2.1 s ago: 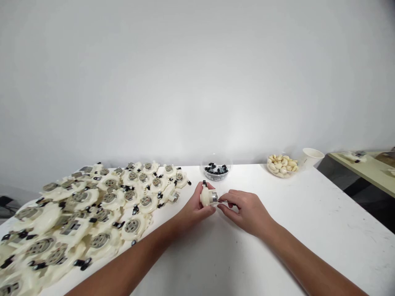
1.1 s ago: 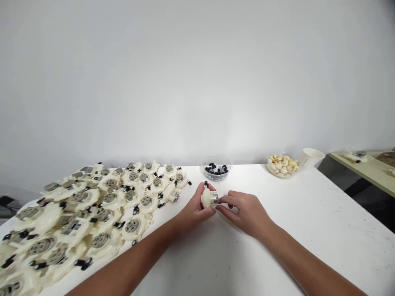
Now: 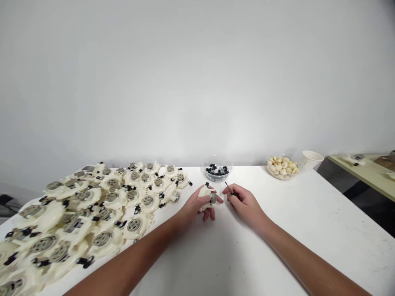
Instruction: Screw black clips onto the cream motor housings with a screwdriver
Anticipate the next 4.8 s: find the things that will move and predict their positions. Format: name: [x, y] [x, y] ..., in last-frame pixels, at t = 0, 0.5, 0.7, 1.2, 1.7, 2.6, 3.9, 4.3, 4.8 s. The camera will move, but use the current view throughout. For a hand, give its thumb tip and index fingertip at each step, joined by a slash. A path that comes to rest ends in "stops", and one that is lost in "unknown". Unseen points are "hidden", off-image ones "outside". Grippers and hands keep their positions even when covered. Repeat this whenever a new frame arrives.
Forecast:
cream motor housing with black clip: [207, 198] [200, 190] [199, 188] [200, 190] [207, 195] [207, 194] [205, 193] [205, 192] [202, 189]
green-handled screwdriver: [231, 192] [231, 194] [227, 191] [230, 190] [230, 188] [230, 187] [229, 191] [228, 190] [226, 198]
left hand: [210, 195]/[215, 195] [195, 178]/[215, 189] [196, 178]/[210, 184] [198, 180]/[211, 185] [208, 188]/[217, 189] [216, 196]/[215, 189] [202, 183]/[213, 190] [202, 181]/[212, 190] [199, 179]/[210, 187]
right hand: [229, 195]/[225, 195] [229, 198]/[228, 191] [228, 196]/[223, 188] [231, 194]/[229, 190] [231, 193]/[228, 187] [231, 187]/[233, 195] [231, 195]/[230, 192] [230, 196]/[229, 190] [228, 204]/[226, 200]

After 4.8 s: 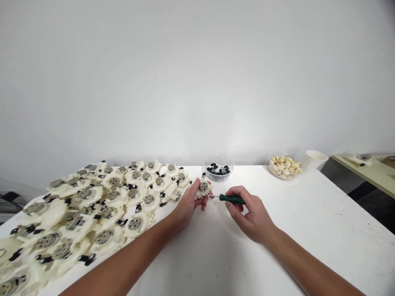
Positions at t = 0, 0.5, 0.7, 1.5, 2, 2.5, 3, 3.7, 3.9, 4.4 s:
green-handled screwdriver: [226, 198] [227, 197] [224, 204] [229, 198] [235, 189] [230, 190] [231, 188] [234, 195] stops
right hand: [229, 204]/[227, 200] [227, 201]/[228, 202] [226, 203]/[229, 208] [230, 200]/[233, 203] [236, 195]/[236, 189] [233, 195]/[231, 190] [233, 192]/[232, 189] [237, 194]/[236, 193] [233, 198]/[233, 197] [233, 199]/[233, 198]

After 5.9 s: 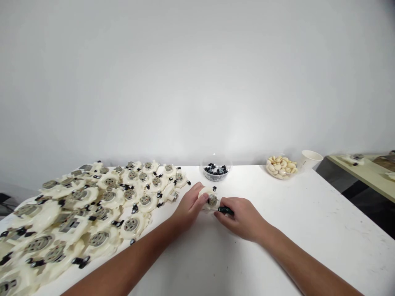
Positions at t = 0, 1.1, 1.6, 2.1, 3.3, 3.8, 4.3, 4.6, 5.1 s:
cream motor housing with black clip: [209, 200] [218, 209] [222, 199] [221, 195] [221, 205] [222, 202] [212, 195] [214, 204] [223, 205]
green-handled screwdriver: [223, 210] [231, 197] [233, 193] [233, 198] [233, 195] [233, 194] [229, 201] [230, 201] [232, 197]
left hand: [208, 192]/[208, 201] [207, 196]/[222, 194] [217, 212]/[219, 205] [217, 205]/[214, 207] [220, 217]/[223, 197] [219, 214]/[217, 207] [204, 184]/[208, 198] [205, 185]/[202, 203] [219, 209]/[220, 194]
right hand: [220, 212]/[228, 217] [226, 196]/[232, 205] [228, 194]/[239, 203] [228, 201]/[234, 209] [227, 195]/[234, 202] [227, 191]/[236, 202] [223, 200]/[238, 208] [224, 201]/[234, 211] [229, 192]/[237, 205]

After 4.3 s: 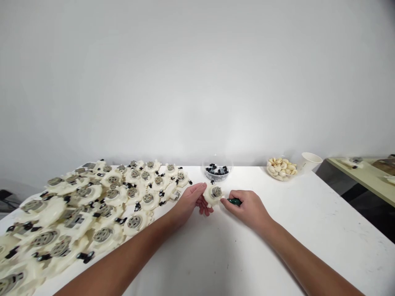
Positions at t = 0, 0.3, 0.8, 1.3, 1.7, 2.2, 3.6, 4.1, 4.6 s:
cream motor housing with black clip: [214, 194] [215, 203] [224, 204] [221, 202] [224, 204] [219, 204] [226, 213] [219, 197] [216, 194]
green-handled screwdriver: [230, 201] [231, 201] [233, 197] [233, 192] [232, 191] [236, 193] [231, 202] [232, 188] [231, 189]
left hand: [206, 184]/[209, 197] [207, 185]/[204, 202] [220, 208]/[221, 193] [224, 217]/[221, 196] [225, 223]/[219, 203] [220, 210]/[217, 211] [219, 212]/[221, 198] [220, 207]/[215, 208] [216, 200]/[212, 213]
right hand: [224, 200]/[238, 207] [225, 200]/[235, 210] [230, 192]/[237, 205] [230, 193]/[230, 199] [232, 187]/[233, 199] [230, 189]/[238, 201] [231, 194]/[235, 207] [232, 190]/[227, 192] [229, 193]/[224, 185]

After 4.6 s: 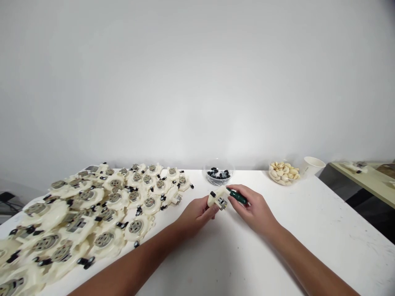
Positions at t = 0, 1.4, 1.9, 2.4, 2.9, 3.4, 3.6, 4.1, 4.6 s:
cream motor housing with black clip: [218, 198] [218, 209] [222, 208] [221, 204] [215, 198] [215, 213] [215, 202] [221, 206] [222, 210]
green-handled screwdriver: [233, 193] [230, 195] [230, 196] [232, 196] [232, 199] [228, 199] [226, 200] [229, 197] [231, 196]
left hand: [218, 204]/[214, 218] [215, 196]/[212, 211] [217, 204]/[217, 215] [224, 219]/[219, 216] [210, 203]/[199, 215] [206, 199]/[204, 205] [206, 198]/[204, 209] [209, 199]/[216, 196] [213, 196]/[215, 201]
right hand: [232, 198]/[226, 189] [230, 195]/[226, 198] [229, 195]/[226, 199] [230, 194]/[228, 199] [229, 200]/[225, 203] [230, 199]/[225, 200] [230, 199]/[225, 200] [231, 197]/[227, 199] [231, 193]/[229, 202]

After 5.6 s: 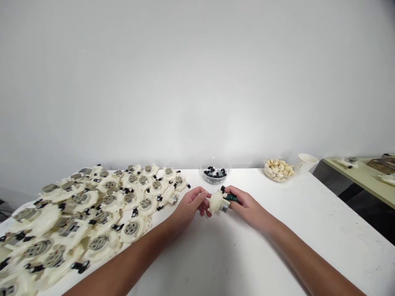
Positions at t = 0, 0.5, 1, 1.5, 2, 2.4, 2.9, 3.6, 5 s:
cream motor housing with black clip: [218, 202] [210, 202] [210, 202] [213, 197] [216, 209] [216, 207] [214, 206] [209, 207] [215, 206]
right hand: [228, 202]/[222, 201] [222, 200]/[221, 200] [216, 211]/[220, 203] [219, 200]/[225, 211] [223, 197]/[230, 208] [231, 206]/[227, 205] [229, 209]/[221, 200] [216, 211]/[224, 206] [225, 199]/[229, 207]

